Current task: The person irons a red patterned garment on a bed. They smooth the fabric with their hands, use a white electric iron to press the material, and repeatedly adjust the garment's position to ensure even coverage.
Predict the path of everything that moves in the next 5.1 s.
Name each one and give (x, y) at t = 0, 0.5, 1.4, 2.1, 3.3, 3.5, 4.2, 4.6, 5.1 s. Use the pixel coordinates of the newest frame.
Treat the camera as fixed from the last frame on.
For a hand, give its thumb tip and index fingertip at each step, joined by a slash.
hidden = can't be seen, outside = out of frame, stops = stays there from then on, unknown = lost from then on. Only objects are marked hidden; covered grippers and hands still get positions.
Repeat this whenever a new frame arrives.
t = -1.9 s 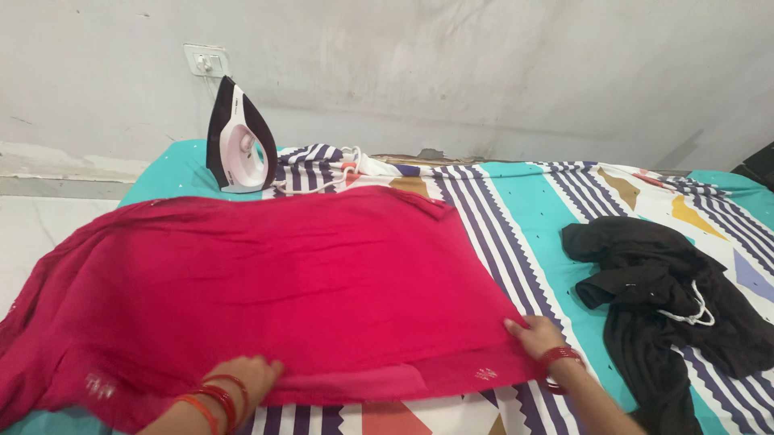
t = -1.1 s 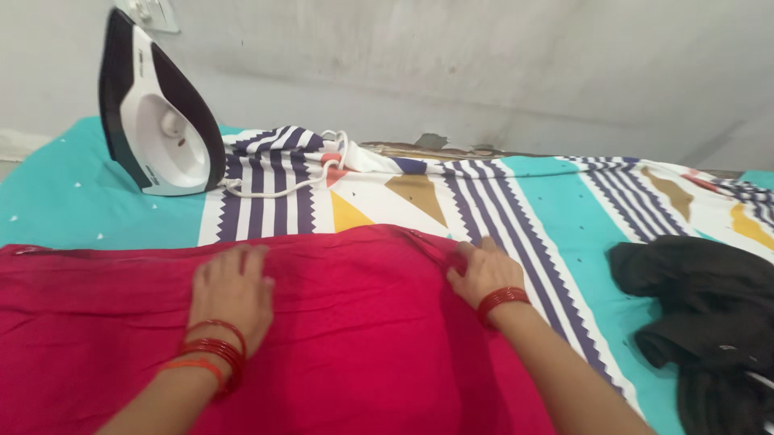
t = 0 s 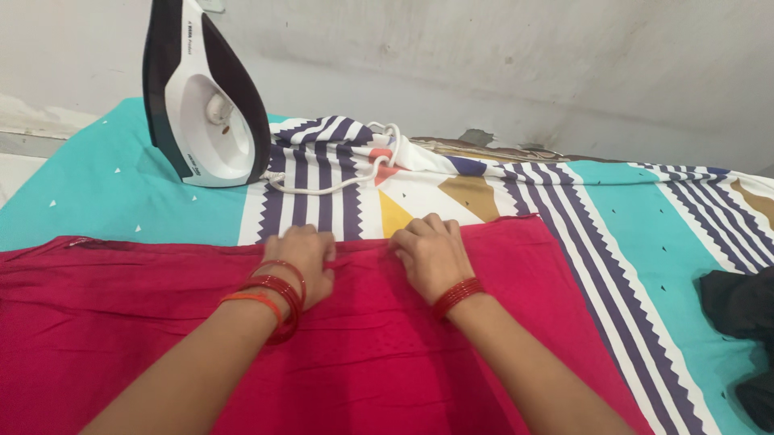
red garment: (308, 344) (310, 346) (325, 339) (329, 340) (342, 345) stops
left hand: (326, 275)/(327, 264) (334, 266)/(331, 254) (312, 232)/(314, 224) (326, 256)/(322, 233) (336, 284)/(329, 249) (336, 286)/(330, 254) (335, 288)/(330, 256) (334, 287)/(330, 256) (332, 287)/(322, 242)
right hand: (402, 254)/(396, 248) (401, 265)/(389, 252) (395, 222)/(400, 224) (432, 231)/(425, 226) (508, 248)/(518, 221) (497, 227)/(494, 207) (447, 246)/(452, 242) (479, 241)/(482, 231) (523, 223)/(519, 213)

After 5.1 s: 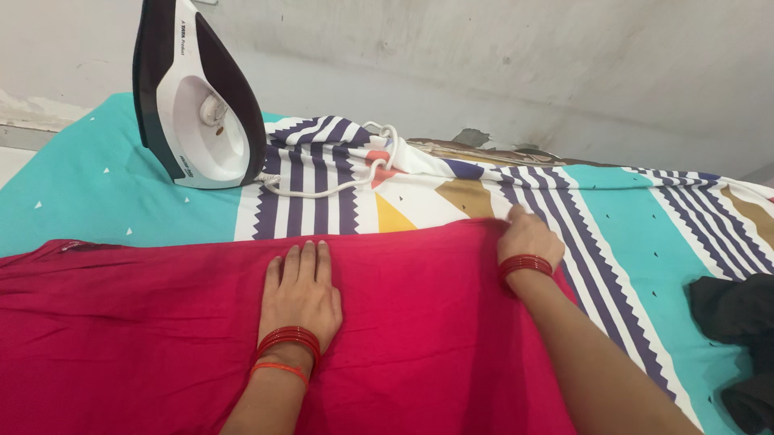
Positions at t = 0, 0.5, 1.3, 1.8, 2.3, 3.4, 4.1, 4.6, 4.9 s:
red garment: (339, 342) (339, 346) (321, 365) (290, 414) outside outside outside outside outside
left hand: (328, 286)/(319, 241) (326, 286)/(317, 243) (309, 336)/(303, 278) (263, 390)/(221, 334) outside/(181, 390) outside outside unknown
right hand: (517, 225)/(514, 215) (398, 286)/(401, 247) (358, 372)/(370, 311) (464, 385)/(497, 328) outside/(550, 391) outside outside outside outside

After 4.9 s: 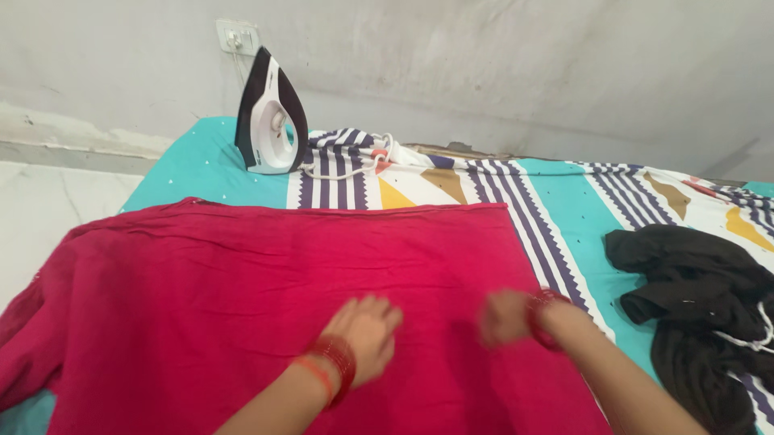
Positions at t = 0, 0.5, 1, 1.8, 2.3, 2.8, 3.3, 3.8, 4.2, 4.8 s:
red garment: (284, 320) (293, 291) (292, 287) (281, 293) (301, 300) (293, 301) stops
white and black electric iron: (271, 118) (271, 118) (271, 118) (271, 118) (271, 118) (271, 118) (320, 132) (382, 216) (353, 210) (464, 236)
left hand: (385, 345)/(391, 324) (364, 268)/(364, 235) (362, 269)/(362, 235) (346, 244)/(323, 209) (305, 239)/(273, 208) (247, 243)/(217, 220) (240, 243)/(216, 219) (234, 242)/(214, 224) (237, 250)/(220, 230) (369, 249)/(366, 221)
right hand: (493, 338)/(493, 339) (374, 218)/(374, 213) (362, 205)/(365, 207) (404, 226)/(403, 213) (460, 225)/(484, 207) (288, 151)/(315, 133) (353, 133)/(366, 127) (391, 214)/(394, 195) (346, 202)/(355, 192) (464, 222)/(474, 210)

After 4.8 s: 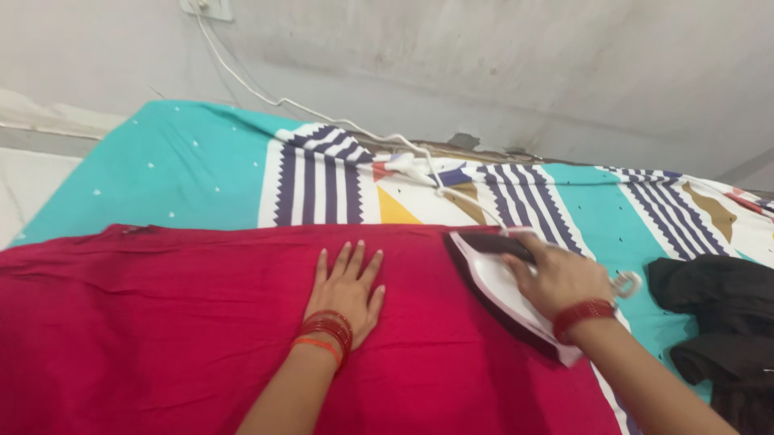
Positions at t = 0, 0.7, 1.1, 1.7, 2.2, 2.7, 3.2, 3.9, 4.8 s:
white and black electric iron: (518, 290) (553, 346) (548, 284) (555, 277) (518, 259) (354, 239) (521, 253) (351, 240) (456, 343)
left hand: (379, 287)/(375, 247) (378, 293)/(374, 249) (381, 292)/(379, 248) (378, 289)/(358, 241) (287, 262)/(273, 221) (245, 301)/(240, 258) (245, 298)/(206, 262) (240, 303)/(205, 268) (272, 352)/(262, 288)
right hand: (506, 258)/(518, 240) (534, 298)/(556, 281) (537, 243)/(555, 227) (547, 248)/(556, 225) (507, 239)/(500, 216) (343, 225)/(337, 203) (514, 243)/(507, 219) (350, 223)/(342, 201) (445, 315)/(435, 272)

